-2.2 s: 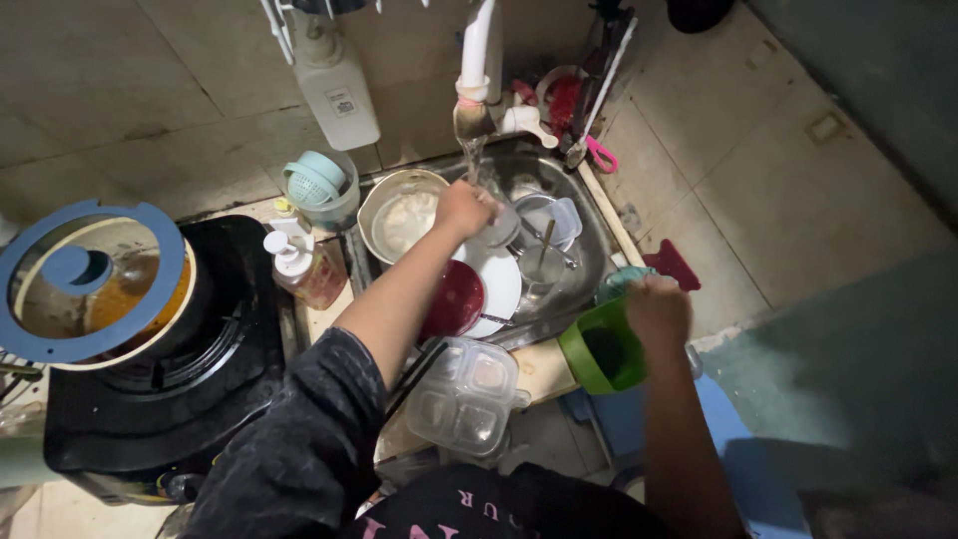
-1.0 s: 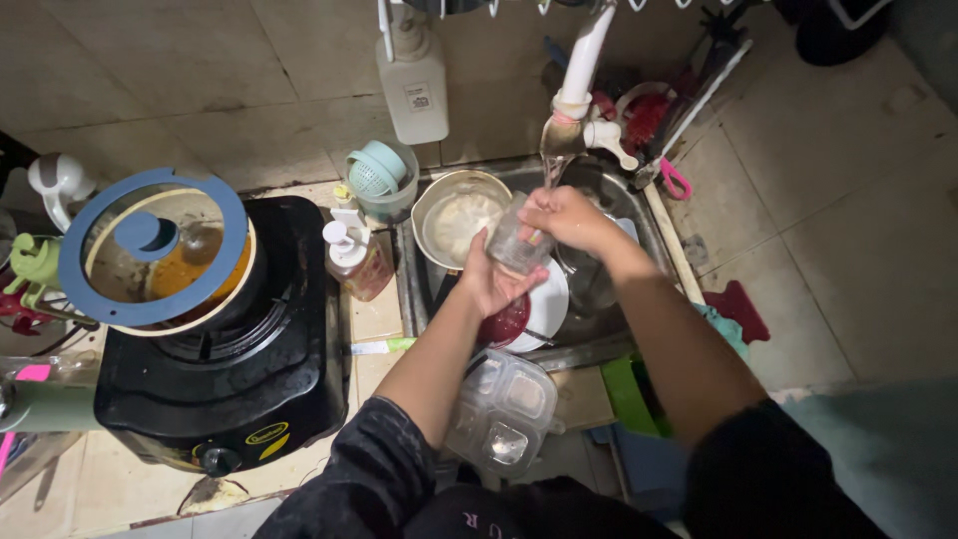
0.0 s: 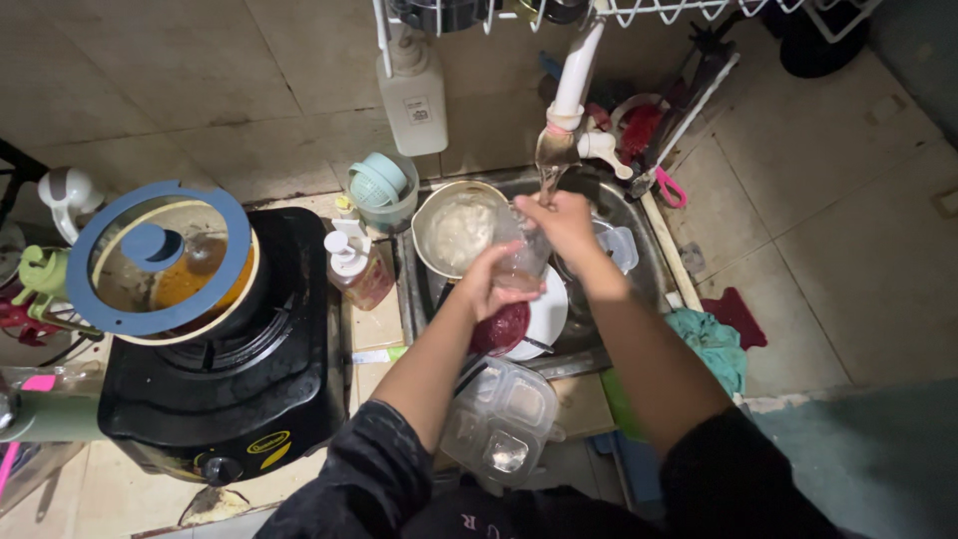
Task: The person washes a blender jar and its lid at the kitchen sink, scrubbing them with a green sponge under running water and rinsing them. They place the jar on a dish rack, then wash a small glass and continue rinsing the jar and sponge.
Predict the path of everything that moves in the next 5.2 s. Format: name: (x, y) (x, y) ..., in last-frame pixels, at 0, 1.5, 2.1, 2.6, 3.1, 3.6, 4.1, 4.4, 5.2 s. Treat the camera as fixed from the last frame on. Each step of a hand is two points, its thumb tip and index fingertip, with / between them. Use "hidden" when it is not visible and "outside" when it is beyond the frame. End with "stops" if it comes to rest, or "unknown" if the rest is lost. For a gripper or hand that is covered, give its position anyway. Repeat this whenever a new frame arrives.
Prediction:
clear drinking glass: (519, 249) (537, 250) (535, 252) (529, 252) (524, 247) (513, 256) (519, 274) (524, 252) (514, 247)
left hand: (515, 242)/(530, 247) (534, 237)/(522, 225) (534, 248)/(557, 256) (544, 263)/(535, 232) (493, 238)/(531, 248) (487, 250)/(514, 246) (504, 254)/(517, 258) (499, 238)/(504, 230) (483, 246)/(521, 256)
right hand: (517, 202)/(519, 209) (520, 199)/(534, 213) (521, 202)/(531, 214) (517, 212)/(536, 219) (527, 208)/(531, 221) (524, 227)/(520, 227) (520, 244)/(519, 246) (553, 236)/(547, 233) (512, 219)/(506, 222)

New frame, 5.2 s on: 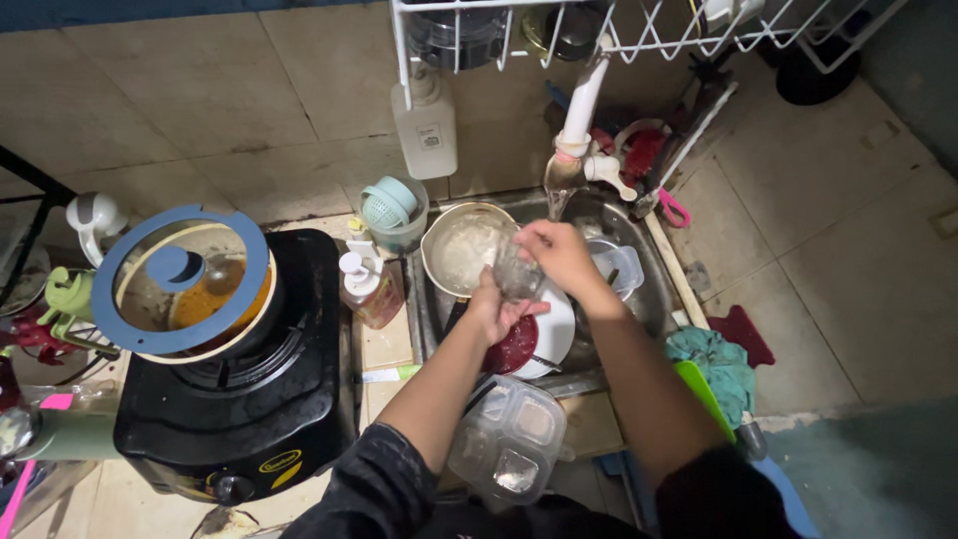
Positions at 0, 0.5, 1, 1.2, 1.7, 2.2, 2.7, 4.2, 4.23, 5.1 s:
clear drinking glass: (518, 265) (524, 272) (528, 294) (528, 276) (557, 280) (516, 275) (524, 312) (483, 363) (482, 362) (833, 26)
left hand: (488, 264)/(525, 274) (498, 264)/(514, 266) (510, 270)/(529, 281) (504, 260)/(528, 270) (551, 250)/(543, 250) (492, 264)/(520, 275) (518, 285)/(499, 297) (426, 366)/(426, 316) (432, 366)/(429, 314) (575, 149)/(569, 22)
right hand: (516, 238)/(511, 241) (531, 276)/(533, 269) (536, 281)/(534, 276) (533, 276)/(534, 271) (590, 269)/(584, 267) (525, 245)/(521, 243) (523, 343)/(531, 289) (459, 385)/(506, 333) (458, 385)/(508, 333) unknown

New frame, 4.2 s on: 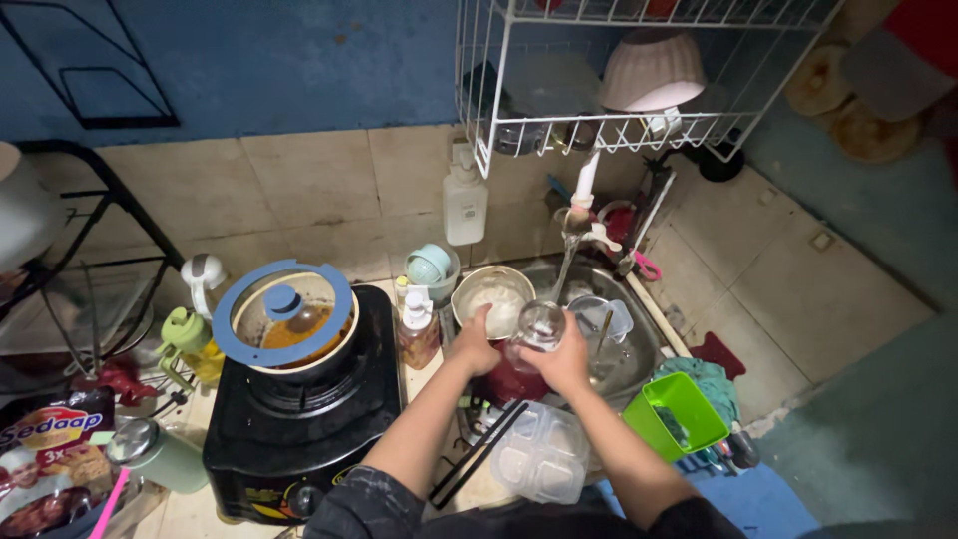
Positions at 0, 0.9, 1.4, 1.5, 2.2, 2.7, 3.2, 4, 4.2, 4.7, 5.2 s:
clear drinking glass: (537, 331) (690, 100) outside outside outside outside hidden hidden hidden hidden hidden
left hand: (492, 351)/(487, 316) (606, 170)/(599, 118) outside outside outside outside (665, 75)/(632, 12) (608, 477)/(597, 409) outside/(655, 513) outside unknown
right hand: (520, 349)/(555, 310) (643, 147)/(745, 56) outside outside outside outside (717, 5)/outside (667, 490)/(713, 453) outside outside unknown

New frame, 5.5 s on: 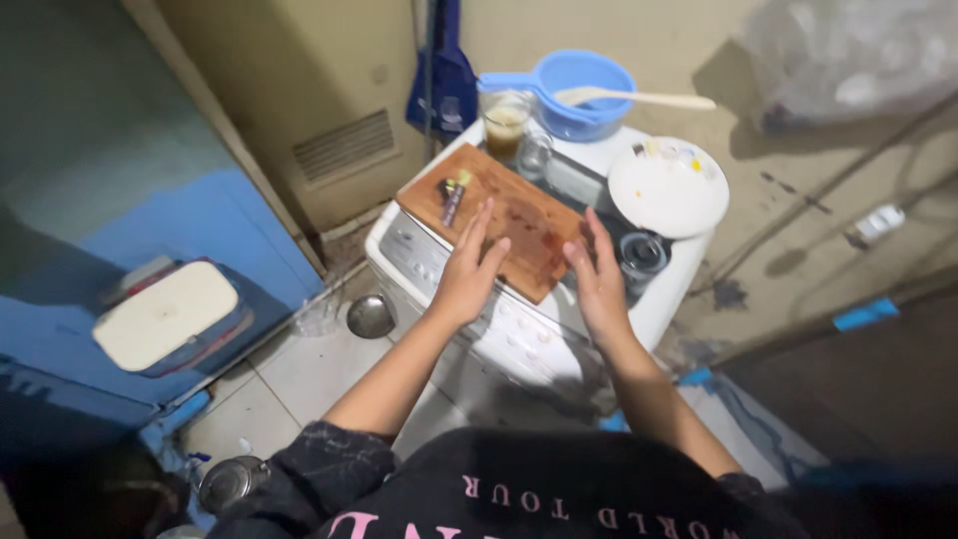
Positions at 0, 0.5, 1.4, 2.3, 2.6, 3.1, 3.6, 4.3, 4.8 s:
small clear glass jar: (533, 153) (533, 153) (563, 174) (580, 156) (559, 155) (314, 234) outside outside outside
left hand: (504, 246)/(488, 203) (542, 237)/(533, 197) (552, 211)/(543, 193) (570, 197)/(561, 176) (543, 192)/(538, 174) (306, 254)/(297, 234) outside outside outside
right hand: (566, 251)/(585, 216) (606, 246)/(630, 219) (559, 211)/(590, 186) (564, 193)/(586, 173) (541, 190)/(560, 169) (314, 255)/(315, 219) outside outside outside

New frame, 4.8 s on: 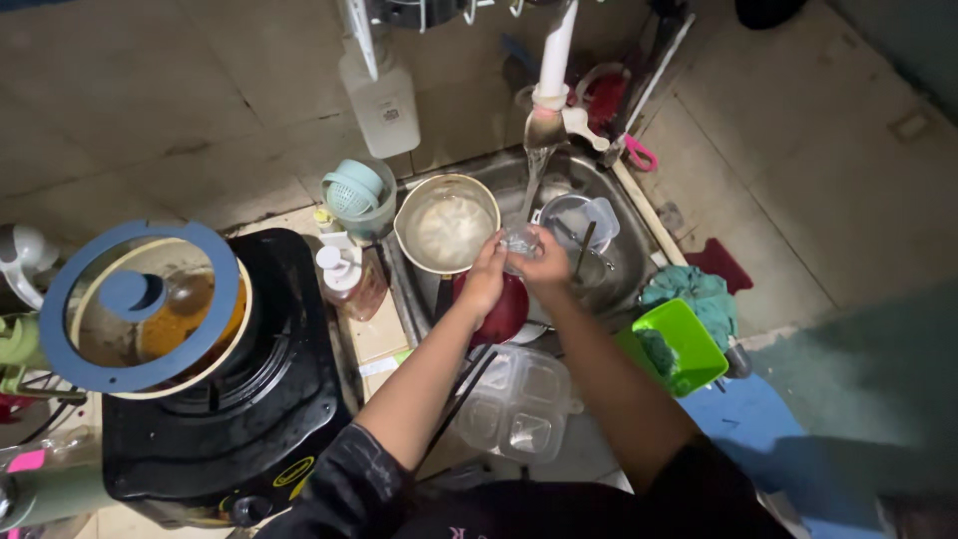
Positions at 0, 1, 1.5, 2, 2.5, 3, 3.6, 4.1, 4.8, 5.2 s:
small clear glass jar: (518, 247) (523, 246) (516, 248) (556, 265) (650, 306) (667, 313) (636, 264) (554, 241) (498, 260) (490, 258)
dark green mesh scrubbing sponge: (656, 353) (656, 353) (656, 353) (656, 353) (656, 353) (662, 364) (706, 302) (640, 257) (528, 308) (533, 261)
left hand: (500, 247)/(504, 230) (518, 234)/(521, 247) (493, 238)/(503, 239) (551, 229)/(562, 256) (682, 293)/(655, 300) (692, 309)/(641, 282) (635, 230)/(611, 233) (520, 216)/(540, 238) (480, 232)/(507, 262) (465, 240)/(492, 256)
right hand: (508, 250)/(522, 224) (635, 320)/(641, 317) (516, 250)/(535, 218) (553, 267)/(571, 238) (669, 311)/(665, 315) (644, 338)/(652, 332) (726, 278)/(719, 270) (690, 199)/(656, 196) (537, 284)/(510, 266) (559, 216)/(552, 181)

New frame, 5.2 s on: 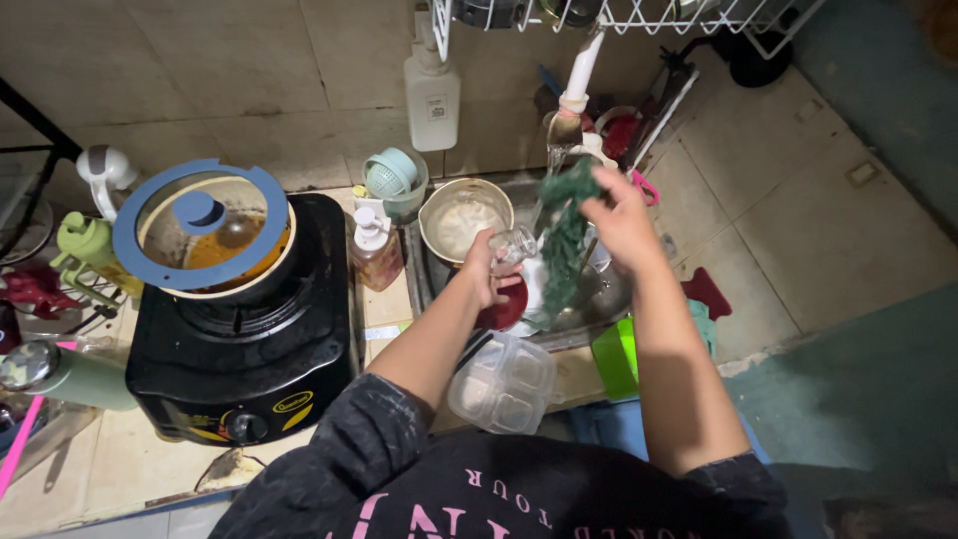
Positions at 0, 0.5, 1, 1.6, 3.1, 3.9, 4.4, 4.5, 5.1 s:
small clear glass jar: (512, 249) (522, 236) (519, 240) (503, 245) (531, 263) (529, 268) (534, 262) (527, 267) (530, 258)
dark green mesh scrubbing sponge: (564, 225) (550, 235) (543, 255) (530, 257) (534, 283) (539, 283) (539, 280) (534, 287) (546, 272)
left hand: (494, 228)/(513, 249) (511, 211)/(527, 227) (507, 207)/(527, 231) (499, 217)/(519, 244) (522, 238)/(529, 246) (520, 231)/(527, 279) (520, 232)/(522, 258) (520, 235)/(509, 283) (512, 238)/(522, 245)
right hand: (585, 204)/(584, 173) (551, 249)/(551, 244) (545, 251)/(549, 235) (542, 255)/(548, 226) (529, 279)/(531, 256) (524, 289)/(523, 269) (522, 278)/(524, 264) (520, 288)/(520, 272) (527, 267)/(540, 247)

